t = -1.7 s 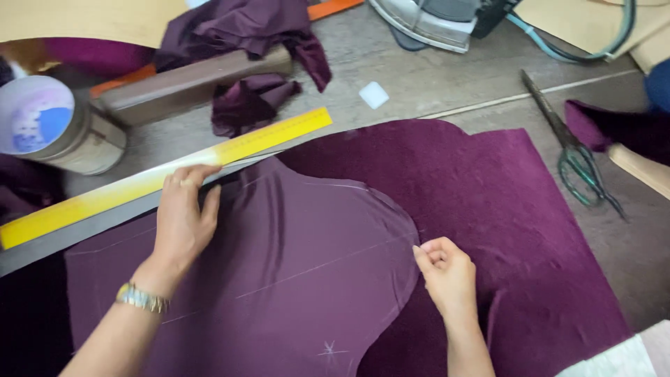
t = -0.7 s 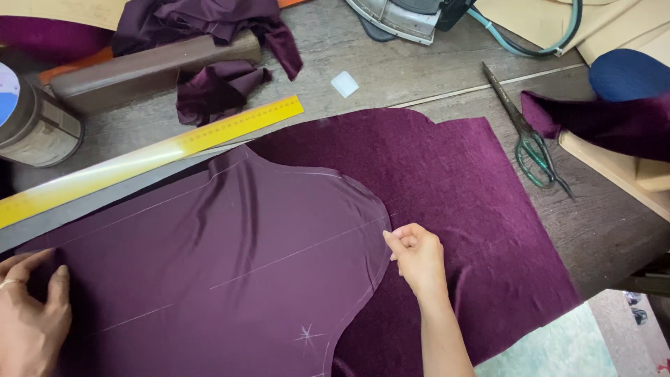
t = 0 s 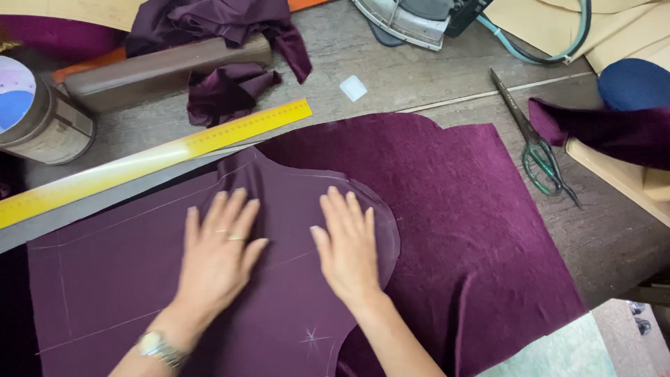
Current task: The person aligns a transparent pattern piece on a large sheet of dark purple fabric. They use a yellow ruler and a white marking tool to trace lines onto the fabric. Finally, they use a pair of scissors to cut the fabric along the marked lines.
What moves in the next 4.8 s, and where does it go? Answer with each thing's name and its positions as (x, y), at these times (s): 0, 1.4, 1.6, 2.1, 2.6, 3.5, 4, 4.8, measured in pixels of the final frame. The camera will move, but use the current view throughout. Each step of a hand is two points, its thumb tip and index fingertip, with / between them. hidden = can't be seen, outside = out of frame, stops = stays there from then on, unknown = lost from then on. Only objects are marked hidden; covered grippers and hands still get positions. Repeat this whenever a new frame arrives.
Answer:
chalk-marked purple sleeve pattern piece: (215, 288) (206, 299) (206, 299) (223, 288) (215, 292) (206, 297) stops
left hand: (263, 243)/(255, 203) (120, 352)/(78, 312) (77, 340)/(31, 312) (53, 252)/(34, 258) (26, 276)/(21, 283) (53, 330)/(38, 353) (45, 336)/(30, 362) (36, 356)/outside
right hand: (316, 227)/(322, 198) (471, 284)/(489, 258) (457, 272)/(467, 251) (298, 207)/(297, 180) (275, 208)/(275, 179) (298, 229)/(299, 199) (300, 231)/(301, 199) (309, 231)/(312, 200)

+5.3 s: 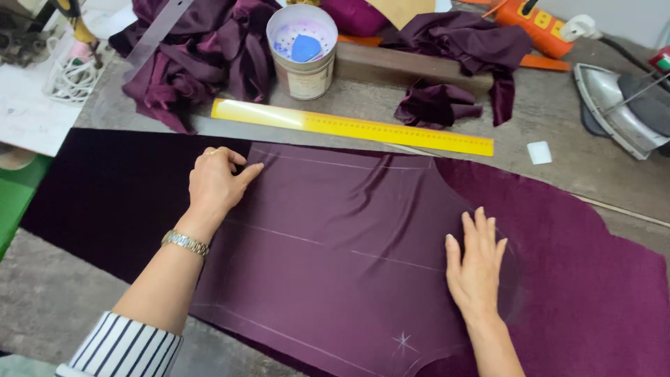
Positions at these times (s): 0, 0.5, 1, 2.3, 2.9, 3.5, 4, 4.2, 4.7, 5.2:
left hand: (260, 165)/(244, 166) (261, 165)/(255, 170) (252, 164)/(242, 167) (223, 233)/(217, 247) (220, 212)/(212, 210) (250, 170)/(242, 164) (245, 164)/(242, 162) (249, 166)/(244, 163) (250, 169)/(239, 160) (241, 168)/(236, 165)
right hand: (451, 239)/(464, 216) (450, 243)/(464, 218) (451, 242)/(465, 218) (464, 271)/(480, 246) (382, 221)/(378, 211) (339, 164)/(336, 154) (343, 163)/(338, 154) (340, 165)/(335, 154) (343, 168)/(337, 154) (347, 166)/(339, 150)

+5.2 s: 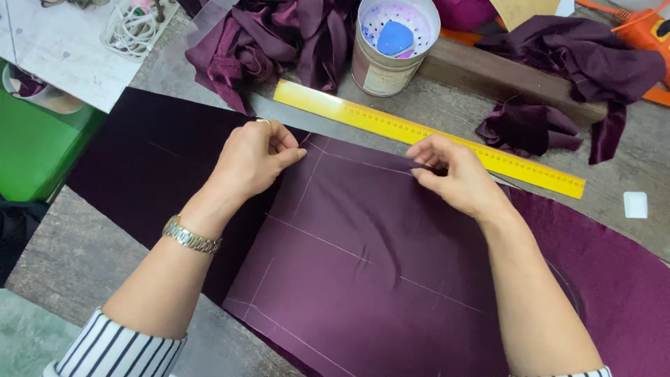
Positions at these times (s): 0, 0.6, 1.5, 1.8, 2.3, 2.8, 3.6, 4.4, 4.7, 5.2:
left hand: (300, 158)/(294, 154) (302, 153)/(298, 148) (358, 286)/(374, 236) (317, 181)/(319, 144) (277, 148)/(278, 140) (381, 159)/(380, 150) (430, 169)/(428, 165) (380, 270)/(400, 223) (311, 151)/(302, 116) (317, 149)/(309, 139)
right hand: (414, 176)/(409, 156) (412, 172)/(406, 157) (380, 235)/(381, 204) (364, 256)/(363, 222) (445, 180)/(444, 173) (517, 188)/(521, 179) (522, 190)/(529, 180) (516, 192)/(518, 184) (524, 187)/(526, 181) (401, 163)/(397, 152)

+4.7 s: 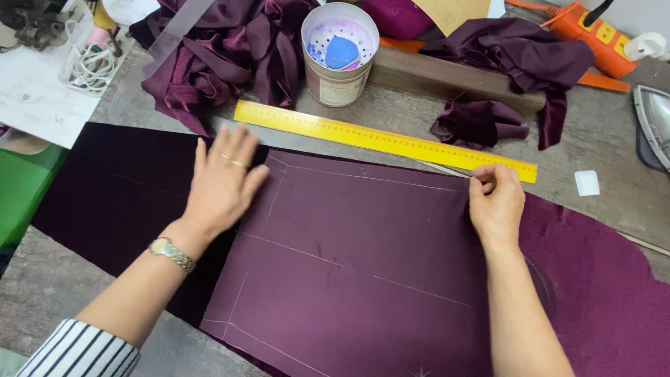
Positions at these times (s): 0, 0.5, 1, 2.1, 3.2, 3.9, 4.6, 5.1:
left hand: (267, 169)/(256, 137) (276, 167)/(268, 159) (270, 160)/(265, 156) (291, 265)/(274, 215) (373, 228)/(372, 183) (342, 193)/(320, 150) (274, 202)/(249, 158) (335, 285)/(338, 235)
right hand: (477, 181)/(477, 176) (358, 172)/(353, 161) (360, 168)/(357, 158) (310, 264)/(300, 227) (405, 227)/(413, 192) (472, 231)/(491, 201) (556, 306)/(580, 287) (433, 308)/(454, 276)

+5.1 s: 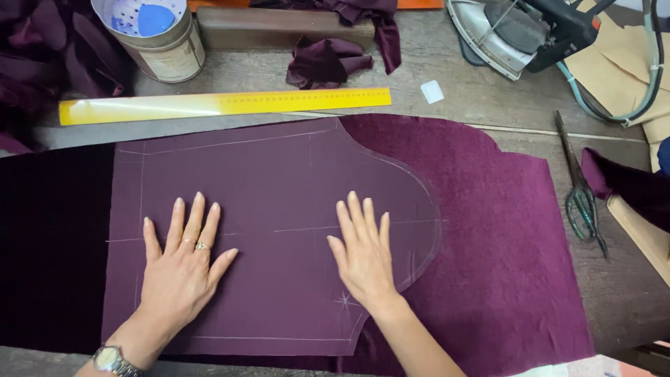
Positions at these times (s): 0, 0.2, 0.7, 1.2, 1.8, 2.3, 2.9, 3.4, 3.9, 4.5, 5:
left hand: (234, 253)/(217, 205) (219, 260)/(197, 212) (269, 261)/(248, 215) (222, 267)/(198, 222) (177, 335)/(133, 298) (206, 293)/(175, 249) (238, 208)/(221, 167) (180, 183)/(153, 143) (226, 203)/(207, 163) (202, 226)/(172, 179) (212, 242)/(187, 193)
right hand: (332, 237)/(341, 203) (370, 236)/(380, 205) (326, 249)/(334, 212) (314, 265)/(317, 228) (338, 338)/(339, 298) (314, 334)/(314, 294) (279, 209)/(276, 172) (304, 162)/(297, 131) (309, 198)/(310, 163) (364, 185)/(374, 157) (345, 213)/(354, 180)

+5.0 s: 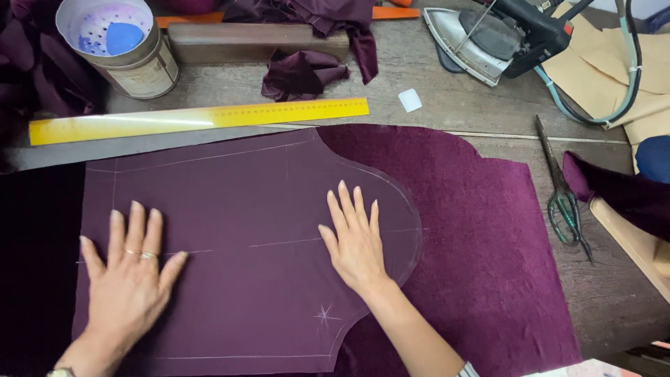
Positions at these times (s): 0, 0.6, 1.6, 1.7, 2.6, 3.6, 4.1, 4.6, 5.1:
left hand: (184, 262)/(156, 212) (258, 270)/(247, 225) (322, 367)/(341, 319) (318, 375)/(340, 330) (121, 331)/(88, 283) (52, 286)/(9, 249) (135, 288)/(103, 244) (118, 291)/(77, 254) (184, 324)/(137, 297)
right hand: (322, 227)/(330, 193) (323, 241)/(322, 207) (358, 262)/(365, 228) (358, 263)/(366, 230) (396, 301)/(412, 270) (377, 254)/(391, 224) (399, 226)/(412, 200) (558, 219)/(564, 209) (550, 213)/(568, 183)

